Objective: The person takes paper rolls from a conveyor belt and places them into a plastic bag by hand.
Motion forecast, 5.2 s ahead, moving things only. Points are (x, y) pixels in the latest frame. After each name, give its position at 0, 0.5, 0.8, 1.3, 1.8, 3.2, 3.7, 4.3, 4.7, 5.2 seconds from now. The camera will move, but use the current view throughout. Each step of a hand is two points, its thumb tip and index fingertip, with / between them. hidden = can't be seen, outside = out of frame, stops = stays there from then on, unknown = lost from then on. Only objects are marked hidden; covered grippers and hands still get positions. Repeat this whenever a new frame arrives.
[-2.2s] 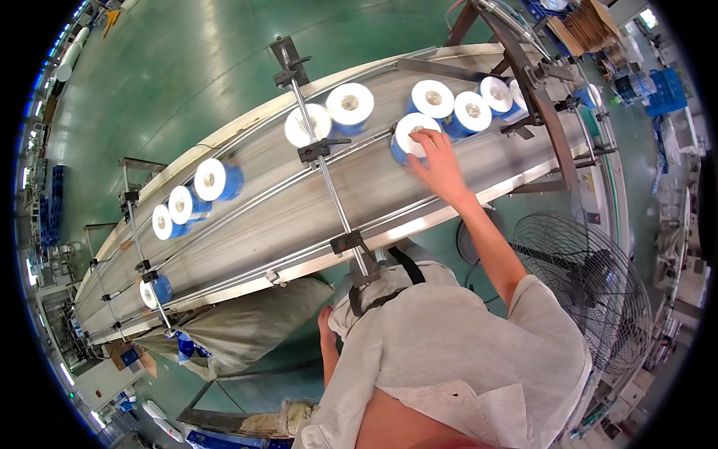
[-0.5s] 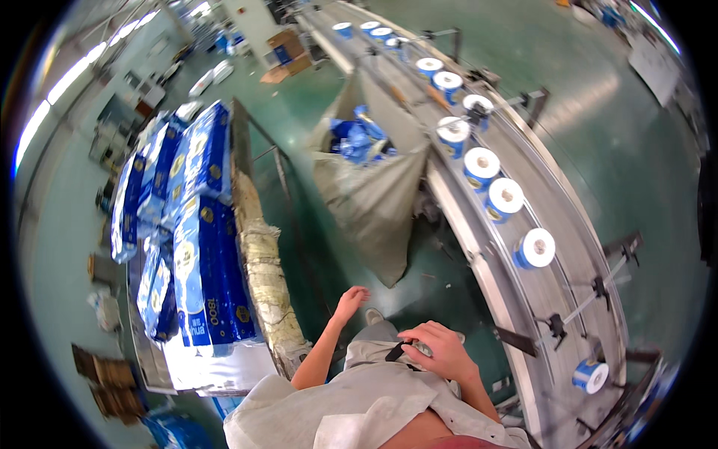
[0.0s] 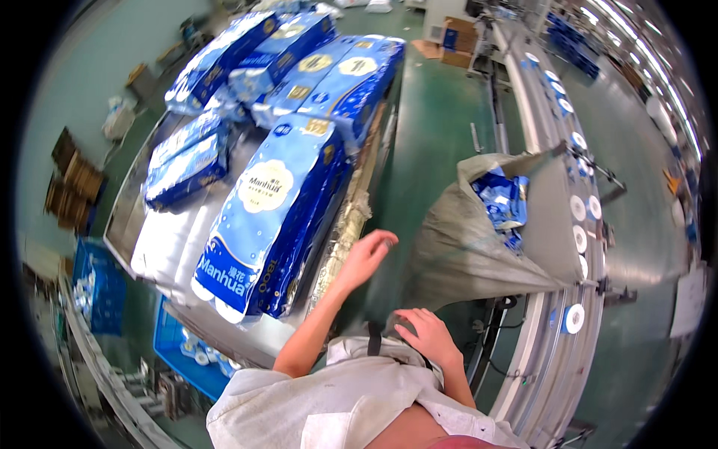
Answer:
blue plastic toilet roll pack: (359, 84) (359, 84) (359, 84) (359, 84) (358, 84) (366, 74) (361, 73) (365, 74) (381, 51) (413, 37)
pair of blue-wrapped paper rolls: hidden hidden hidden hidden hidden (366, 65) (356, 76) (365, 30) (445, 29) (575, 139)
left hand: (385, 245)/(391, 239) (283, 186)/(269, 179) (290, 153)/(284, 149) (320, 111)/(306, 108) (350, 126)/(342, 128) (314, 64)/(315, 67) (373, 84)/(363, 80) (382, 101)/(373, 92) (374, 60)/(370, 58) (447, 72)/(451, 70)
right hand: (400, 329)/(401, 315) (432, 165)/(429, 160) (417, 97)/(413, 93) (370, 68)/(362, 61) (344, 109)/(334, 110) (395, 86)/(394, 84) (367, 78)/(355, 80) (369, 58)/(357, 59) (459, 41)/(460, 33) (583, 151)/(587, 163)

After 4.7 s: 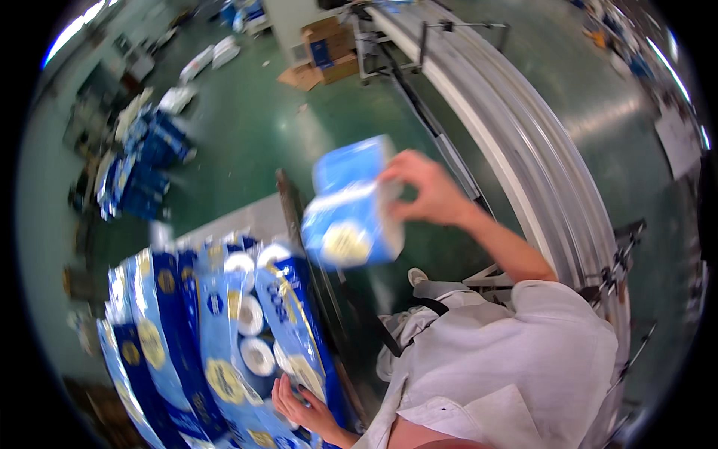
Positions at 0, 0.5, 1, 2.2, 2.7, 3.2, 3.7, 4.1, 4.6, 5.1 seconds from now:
blue plastic toilet roll pack: (280, 337) (307, 288) (307, 288) (286, 379) (287, 315) (287, 315) (287, 315) (294, 384) (287, 405) (306, 367)
pair of blue-wrapped paper rolls: (353, 204) (586, 189) outside outside outside outside hidden hidden hidden hidden
pair of blue-wrapped paper rolls: hidden hidden hidden (279, 419) (535, 117) (584, 201) (551, 173) hidden hidden hidden
pair of blue-wrapped paper rolls: hidden hidden hidden hidden hidden hidden hidden hidden outside (287, 437)
left hand: (298, 389)/(287, 380) (399, 268)/(403, 254) (369, 306)/(351, 295) outside/(331, 447) (370, 321)/(371, 310) (390, 283)/(393, 273) (351, 366)/(334, 363) (347, 443)/outside (343, 438)/(330, 437) (347, 437)/(335, 430)
right hand: (398, 213)/(388, 182) (592, 188)/(598, 197) (464, 156)/(461, 152) (303, 408)/(281, 408) (536, 132)/(549, 123) (591, 193)/(591, 202) (400, 177)/(394, 170) (292, 415)/(287, 411) (309, 418)/(303, 435) (310, 414)/(296, 420)

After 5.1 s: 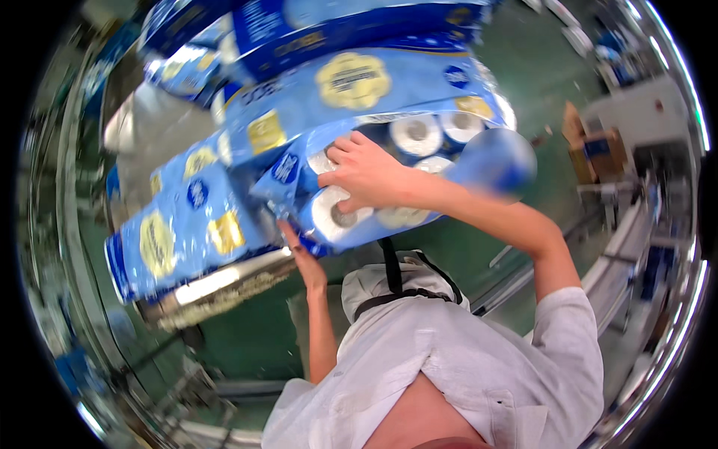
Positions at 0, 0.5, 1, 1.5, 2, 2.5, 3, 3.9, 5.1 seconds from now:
blue plastic toilet roll pack: (393, 185) (469, 183) (564, 205) (483, 164) (416, 168) (409, 176) (410, 171) (381, 124) (352, 136)
pair of blue-wrapped paper rolls: (334, 189) (605, 318) (488, 414) (558, 379) (558, 379) (558, 379) (558, 379) (558, 379) hidden
pair of blue-wrapped paper rolls: (424, 154) (424, 154) (424, 154) (424, 154) (417, 155) (414, 156) (412, 159) (547, 393) (508, 391)
left hand: (293, 245)/(283, 221) (383, 131)/(366, 102) (557, 257)/(563, 249) (434, 179)/(421, 160) (318, 214)/(330, 219) (338, 229)/(342, 225) (338, 234)/(341, 229) (332, 169)/(324, 166) (300, 190)/(294, 184)
right hand: (349, 205)/(333, 186) (591, 334)/(591, 338) (502, 416)/(490, 423) (560, 273)/(563, 266) (430, 171)/(411, 164) (426, 176)/(413, 165) (423, 182)/(408, 162) (537, 404)/(532, 403) (518, 390)/(510, 393)

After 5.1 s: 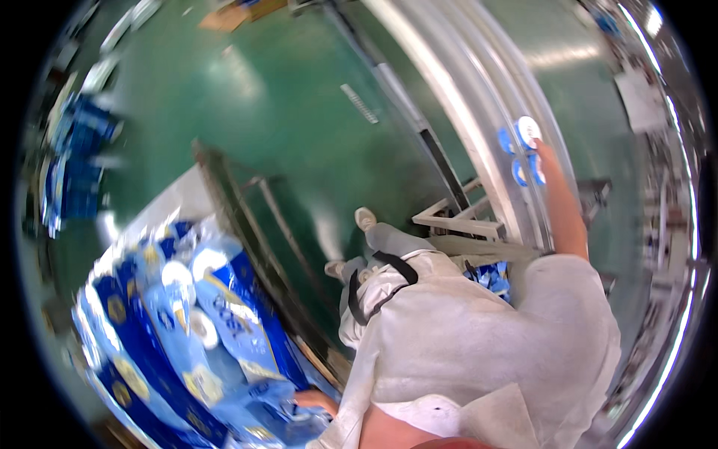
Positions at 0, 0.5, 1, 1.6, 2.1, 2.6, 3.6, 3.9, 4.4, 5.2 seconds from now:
blue plastic toilet roll pack: (236, 337) (253, 315) (250, 339) (233, 328) (213, 307) (215, 311) (232, 315) (254, 300) (235, 333) (303, 205)
pair of blue-wrapped paper rolls: (524, 152) (450, 199) hidden hidden hidden hidden hidden hidden hidden hidden
pair of blue-wrapped paper rolls: (213, 323) (213, 323) (210, 327) (217, 337) (538, 142) (539, 175) outside outside hidden hidden
pair of blue-wrapped paper rolls: (193, 273) (193, 273) (193, 273) (193, 273) (193, 273) (193, 273) (193, 273) (193, 283) (195, 305) (504, 126)
left hand: (287, 383)/(283, 384) (293, 386)/(299, 382) (322, 391)/(313, 390) (266, 357)/(263, 351) (245, 328)/(231, 322) (240, 321)/(230, 314) (314, 310)/(302, 304) (303, 314)/(285, 306) (324, 337)/(310, 327) (301, 279)/(294, 275)
right hand: (527, 137)/(528, 142) (231, 321)/(219, 333) (229, 293)/(222, 308) (246, 246)/(230, 229) (550, 146)/(547, 149) (543, 169)/(545, 176) (224, 280)/(224, 266) (240, 308)/(234, 287) (211, 329)/(199, 317) (502, 134)/(491, 131)

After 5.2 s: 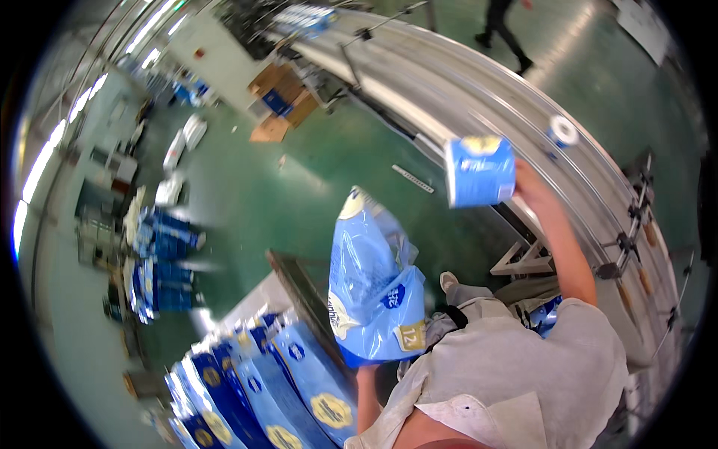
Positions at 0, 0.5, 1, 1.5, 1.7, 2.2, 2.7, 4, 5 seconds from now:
blue plastic toilet roll pack: (372, 286) (419, 230) (416, 176) (487, 218) (596, 337) (564, 329) (563, 321) hidden hidden
pair of blue-wrapped paper rolls: (480, 172) (591, 178) (485, 78) (485, 78) (485, 78) (485, 78) (485, 78) hidden hidden
blue plastic toilet roll pack: (275, 415) (275, 415) (275, 415) (275, 415) (275, 415) (275, 415) (275, 415) (302, 403) (282, 385)
left hand: (383, 348)/(378, 345) (407, 270)/(398, 273) (406, 245)/(394, 246) (473, 272)/(485, 268) (475, 264)/(486, 260) (448, 309)/(450, 303) (440, 327)/(438, 321) outside (326, 446)/(322, 440)
right hand: (497, 171)/(490, 171) (578, 182)/(587, 187) (513, 170)/(531, 152) (492, 282)/(491, 277) (595, 373)/(596, 368) (509, 315)/(513, 306) (525, 300)/(528, 295) (254, 318)/(250, 312) (256, 305)/(252, 302)

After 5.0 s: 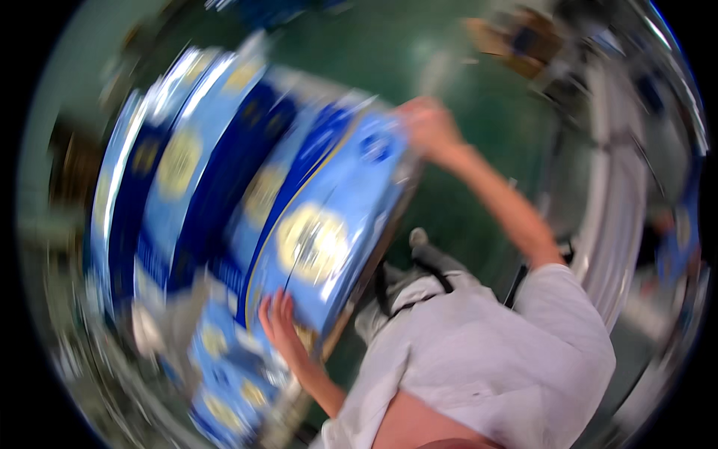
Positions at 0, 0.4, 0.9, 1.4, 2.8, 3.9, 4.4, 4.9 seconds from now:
blue plastic toilet roll pack: (320, 230) (322, 229) (323, 236) (352, 259) (352, 259) (352, 259) (302, 274) (303, 245)
blue toilet roll pack with handle: (676, 241) (676, 241) (676, 241) (651, 276) (587, 289) outside (234, 428) (234, 428)
left hand: (267, 317)/(265, 305) (252, 299)/(254, 281) (265, 298)/(270, 281) (442, 291)/(446, 300) (544, 252)/(544, 264) outside outside/(262, 440) (261, 304)/(259, 287)
right hand: (388, 135)/(384, 126) (291, 271)/(287, 257) (298, 285)/(292, 267) (611, 209)/(586, 210) (569, 318)/(571, 311) outside/(200, 431) (274, 372)/(259, 367) (302, 288)/(297, 283)

